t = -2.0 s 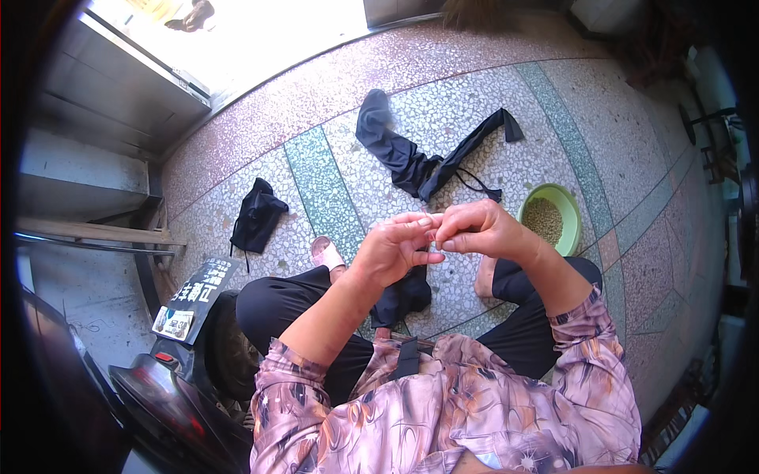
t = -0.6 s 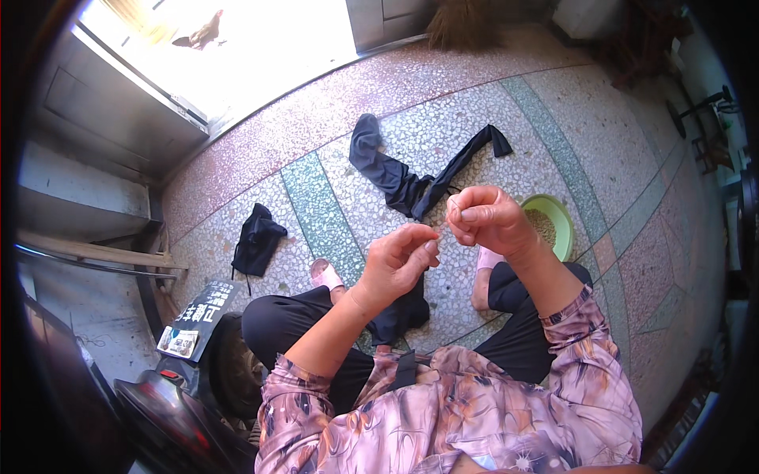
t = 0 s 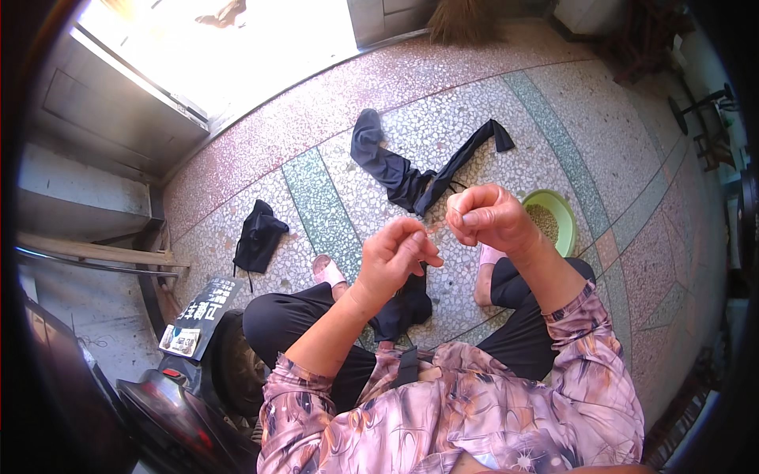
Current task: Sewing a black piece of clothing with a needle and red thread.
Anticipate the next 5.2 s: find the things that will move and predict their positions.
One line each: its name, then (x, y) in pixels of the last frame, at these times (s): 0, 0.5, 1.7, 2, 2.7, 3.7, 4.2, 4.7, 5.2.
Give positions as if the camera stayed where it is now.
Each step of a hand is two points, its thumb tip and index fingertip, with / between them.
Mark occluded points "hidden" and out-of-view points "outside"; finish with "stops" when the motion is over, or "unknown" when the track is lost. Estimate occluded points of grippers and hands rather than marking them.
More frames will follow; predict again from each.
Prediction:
needle with red thread: (442, 225) (453, 221) (451, 222) (450, 220) (439, 235) (446, 222) (431, 242) (446, 213) (503, 213)
left hand: (421, 236)/(426, 234) (431, 240)/(439, 239) (431, 241)/(437, 240) (437, 250)/(438, 242) (427, 235)/(431, 236) (426, 241)/(434, 237) (405, 228)/(409, 230) (424, 240)/(433, 246) (419, 243)/(431, 208)
right hand: (468, 216)/(458, 215) (481, 200)/(471, 201) (473, 200)/(461, 203) (470, 199)/(458, 202) (465, 231)/(455, 232) (467, 201)/(455, 202) (462, 230)/(452, 236) (465, 184)/(453, 186) (532, 191)/(514, 206)

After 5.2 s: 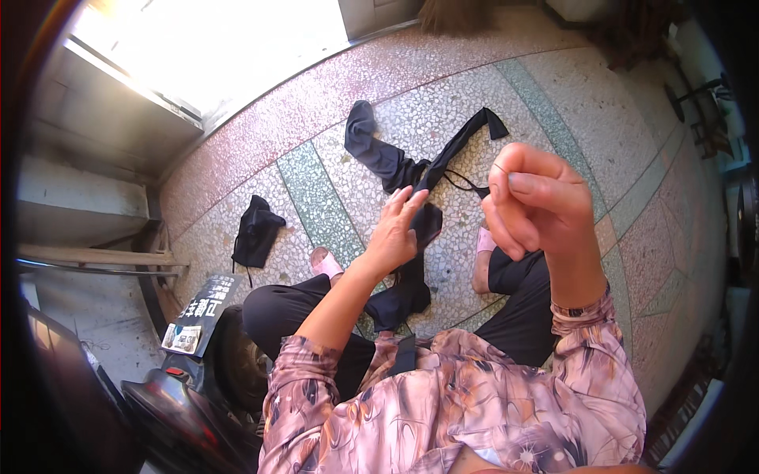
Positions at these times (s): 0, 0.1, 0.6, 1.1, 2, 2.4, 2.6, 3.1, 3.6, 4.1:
black piece of clothing: (408, 278) (410, 277) outside (322, 377) (292, 419) (257, 435) (259, 435) (273, 433) outside (289, 449)
needle with red thread: (489, 196) (461, 234) (543, 281) (349, 299) (363, 313) (353, 328) (343, 332) (360, 333) (354, 336) (366, 324)
left hand: (412, 231)/(422, 195) (406, 230)/(424, 202) (390, 313)/(402, 309) (319, 329)/(321, 316) (328, 319)/(316, 297) (340, 324)/(335, 300) (343, 334)/(338, 308) (342, 334)/(333, 312) (343, 338)/(343, 328) (362, 341)/(364, 336)
right hand: (517, 172)/(499, 187) (549, 172)/(523, 205) unknown

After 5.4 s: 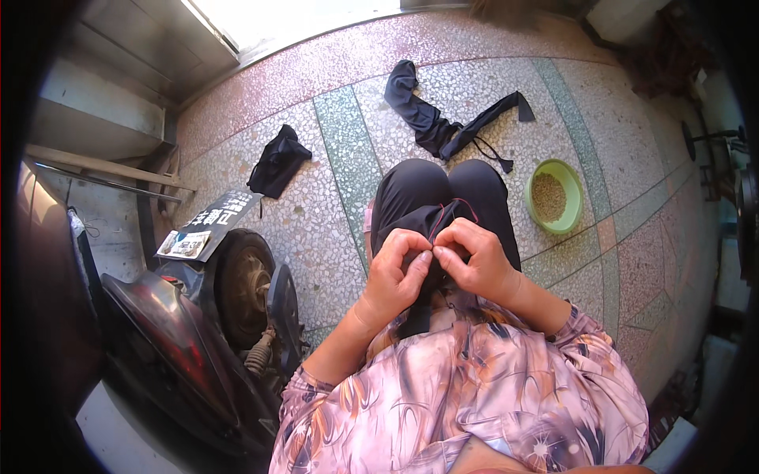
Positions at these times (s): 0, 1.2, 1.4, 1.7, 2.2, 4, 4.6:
black piece of clothing: (429, 237) (435, 240) (434, 240) (434, 241) (433, 242) (445, 292) (445, 292)
needle with red thread: (435, 231) (434, 234) (431, 237) (433, 238) (430, 239) (394, 288) (469, 289)
left hand: (426, 253)/(426, 247) (427, 259)/(425, 246) (426, 258)/(426, 248) (427, 259)/(426, 250) (422, 261)/(424, 252) (370, 300)/(376, 303) (438, 303)/(453, 306)
right hand: (443, 251)/(446, 248) (442, 254)/(437, 246) (439, 250)/(430, 241) (436, 252)/(431, 244) (433, 251)/(432, 248) (417, 280)/(415, 273) (497, 306)/(496, 303)

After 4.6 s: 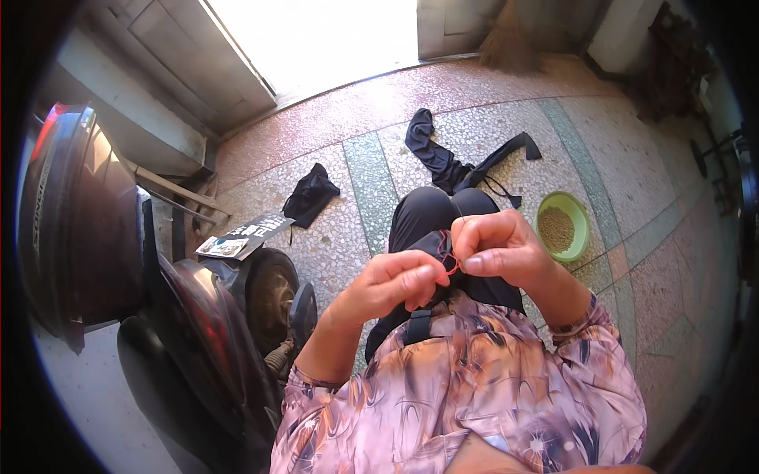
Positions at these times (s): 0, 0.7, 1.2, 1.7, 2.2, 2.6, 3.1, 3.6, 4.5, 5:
needle with red thread: (451, 261) (468, 269) (502, 293) (477, 264) (471, 277) (474, 273) (477, 273) (480, 288) (484, 279) (473, 276)
left hand: (429, 274)/(443, 283) (464, 323)/(487, 301) (484, 322)/(493, 247) (475, 306)/(455, 220) (481, 320)/(464, 231) (485, 319)/(465, 233) (481, 309)/(456, 225) (477, 304)/(465, 232) (466, 290)/(440, 209) (465, 295)/(462, 229)
right hand: (469, 266)/(471, 269) (491, 304)/(488, 288) (520, 309)/(532, 304) (520, 293)/(521, 287) (502, 290)/(500, 284) (490, 291)/(494, 287) (514, 293)/(516, 287) (501, 288)/(498, 287) (559, 323)/(545, 320) (521, 284)/(506, 238)

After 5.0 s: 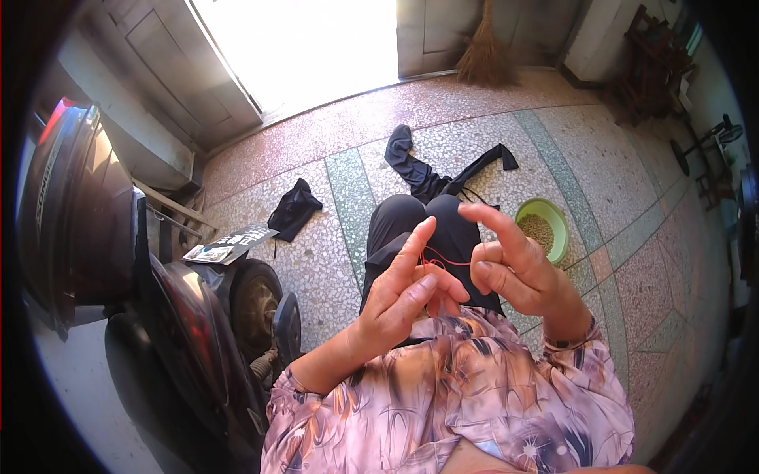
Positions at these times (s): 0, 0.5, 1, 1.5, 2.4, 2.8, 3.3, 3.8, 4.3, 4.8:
left hand: (429, 279)/(425, 220) (422, 276)/(418, 221) (426, 278)/(419, 224) (427, 277)/(425, 223) (426, 285)/(413, 225) (425, 286)/(415, 226) (426, 287)/(418, 225) (428, 299)/(399, 214) (432, 302)/(403, 219) (433, 302)/(405, 220)
right hand: (483, 266)/(465, 223) (462, 266)/(455, 258) (457, 262)/(446, 253) (452, 278)/(442, 273) (453, 258)/(450, 253) (451, 268)/(446, 263) (449, 281)/(445, 278) (452, 283)/(449, 275) (448, 275)/(443, 266) (446, 273)/(441, 267)

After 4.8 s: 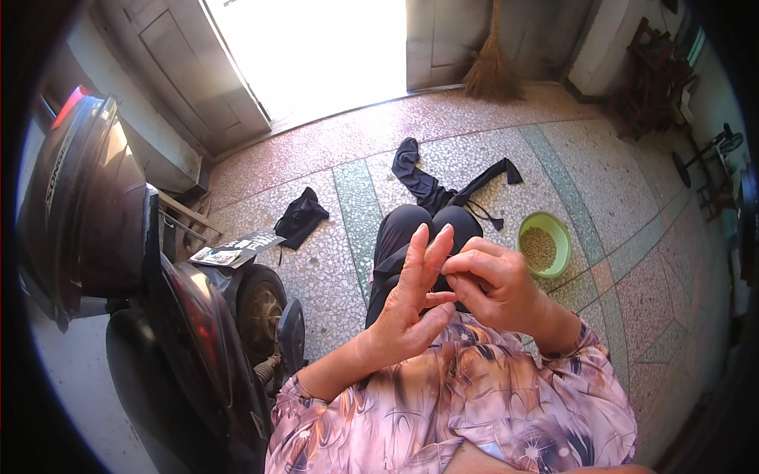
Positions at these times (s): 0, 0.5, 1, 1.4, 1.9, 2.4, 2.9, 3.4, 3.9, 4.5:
left hand: (445, 306)/(420, 226) (446, 312)/(420, 226) (448, 314)/(421, 225) (452, 317)/(427, 228) (450, 319)/(427, 227) (452, 321)/(428, 227) (451, 321)/(428, 227) (455, 322)/(435, 227) (410, 269)/(428, 221) (441, 308)/(441, 218)
right hand: (458, 278)/(454, 272) (458, 270)/(455, 265) (458, 275)/(452, 270) (452, 279)/(449, 277) (456, 271)/(452, 266) (459, 271)/(456, 265) (460, 270)/(458, 265) (456, 275)/(452, 271) (475, 309)/(470, 303) (481, 292)/(474, 286)

